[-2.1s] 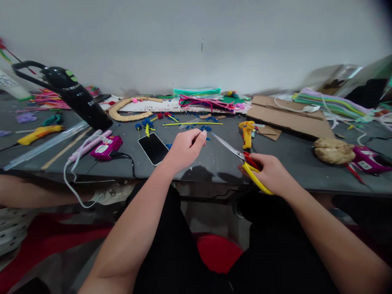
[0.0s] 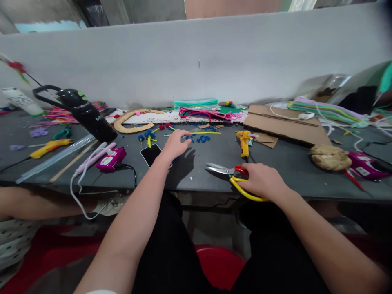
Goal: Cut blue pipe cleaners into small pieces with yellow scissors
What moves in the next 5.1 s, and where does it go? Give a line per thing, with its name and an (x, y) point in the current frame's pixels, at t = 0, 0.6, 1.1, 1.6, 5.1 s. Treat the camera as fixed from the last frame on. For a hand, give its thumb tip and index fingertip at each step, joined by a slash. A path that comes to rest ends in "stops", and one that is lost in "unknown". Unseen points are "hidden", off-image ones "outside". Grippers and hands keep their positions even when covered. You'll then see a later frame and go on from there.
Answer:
yellow and red handled scissors: (234, 172) (239, 166) (243, 167) (234, 162) hidden
small blue pipe cleaner piece: hidden hidden (203, 137) (197, 139) (174, 163)
left hand: (190, 140)/(190, 140) (200, 141)/(204, 139) (200, 135)/(201, 135) (196, 140)/(198, 137) (170, 166)/(175, 164)
right hand: (237, 178)/(243, 176) (241, 174)/(247, 174) (241, 175)/(251, 176) (232, 170)/(244, 171) unknown

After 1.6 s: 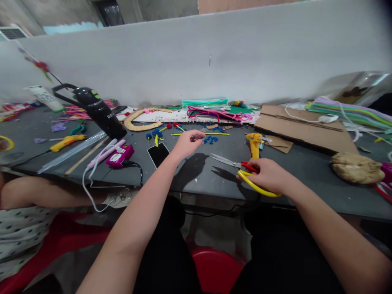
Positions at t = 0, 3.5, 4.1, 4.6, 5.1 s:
yellow and red handled scissors: (243, 167) hidden hidden (250, 171) (239, 166)
small blue pipe cleaner piece: (204, 140) (180, 164) (179, 162) (178, 160) (195, 150)
left hand: (203, 142)/(206, 138) (176, 166)/(181, 165) (176, 164)/(181, 163) (180, 153)/(181, 156) (194, 150)/(196, 154)

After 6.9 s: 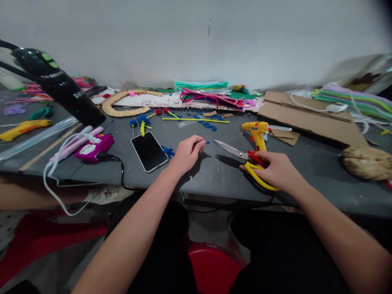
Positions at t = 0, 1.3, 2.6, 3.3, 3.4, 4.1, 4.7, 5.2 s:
right hand: (244, 168)/(255, 167) (243, 172)/(250, 173) stops

